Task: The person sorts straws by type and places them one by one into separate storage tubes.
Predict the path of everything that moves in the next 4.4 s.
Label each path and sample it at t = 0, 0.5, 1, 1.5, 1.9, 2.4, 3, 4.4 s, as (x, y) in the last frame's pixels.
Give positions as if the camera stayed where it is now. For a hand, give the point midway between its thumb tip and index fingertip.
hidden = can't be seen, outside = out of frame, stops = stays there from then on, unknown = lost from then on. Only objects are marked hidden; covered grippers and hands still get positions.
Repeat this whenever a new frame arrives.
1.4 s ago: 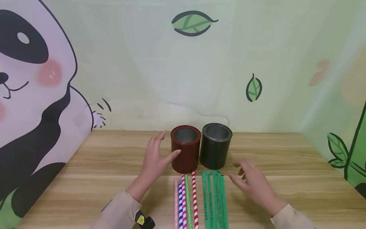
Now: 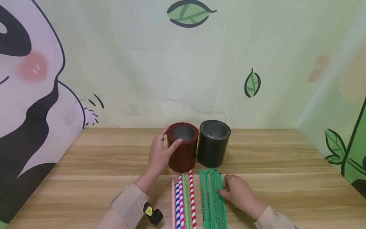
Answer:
green paper-wrapped straw: (223, 204) (224, 204) (226, 203) (230, 198) (233, 181) (226, 150) (216, 100) (186, 134)
right hand: (217, 185) (217, 185) (218, 185) (220, 182) (224, 162) (221, 131) (220, 92) (190, 118)

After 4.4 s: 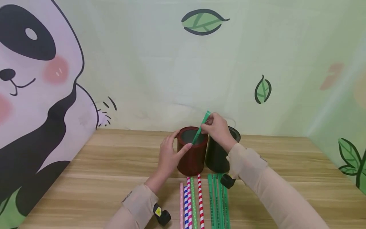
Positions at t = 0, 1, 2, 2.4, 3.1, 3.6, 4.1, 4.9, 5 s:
green paper-wrapped straw: (226, 205) (226, 205) (226, 205) (226, 205) (227, 207) (227, 207) (229, 207) (236, 206) (237, 203)
right hand: (200, 122) (215, 116) (218, 162) (220, 175) (219, 187) (220, 188) (219, 188) (224, 186) (224, 184)

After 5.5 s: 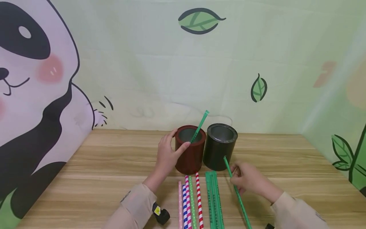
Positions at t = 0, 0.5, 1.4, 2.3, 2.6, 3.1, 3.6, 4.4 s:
green paper-wrapped straw: (238, 193) (242, 181) (232, 128) (216, 112) (210, 120) (201, 129) (197, 135) (197, 135)
right hand: (225, 173) (232, 152) (234, 108) (220, 101) (214, 107) (205, 116) (202, 119) (210, 119)

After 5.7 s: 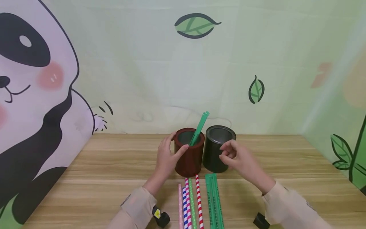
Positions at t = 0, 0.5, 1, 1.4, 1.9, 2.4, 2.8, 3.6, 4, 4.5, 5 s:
green paper-wrapped straw: (219, 205) (219, 205) (219, 205) (219, 205) (219, 205) (220, 205) (221, 205) (225, 204) (230, 203) (233, 198) (235, 183)
right hand: (216, 151) (213, 166) (213, 177) (212, 182) (211, 184) (212, 185) (212, 185) (214, 184) (217, 183) (220, 177) (224, 158)

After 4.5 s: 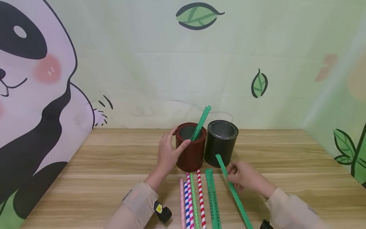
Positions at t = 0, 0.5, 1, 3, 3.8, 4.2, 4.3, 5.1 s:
green paper-wrapped straw: (234, 193) (237, 179) (241, 150) (207, 121) (200, 132) (197, 134) stops
right hand: (222, 172) (227, 153) (233, 129) (209, 112) (203, 122) (205, 123) (205, 123) (213, 125)

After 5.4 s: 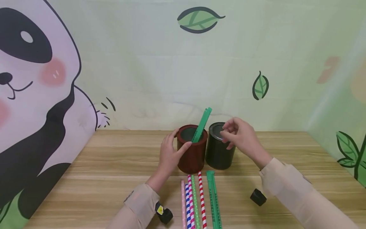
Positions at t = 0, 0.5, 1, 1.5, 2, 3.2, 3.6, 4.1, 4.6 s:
right hand: (217, 130) (219, 141) (219, 153) (216, 166) (214, 180) (209, 186) stops

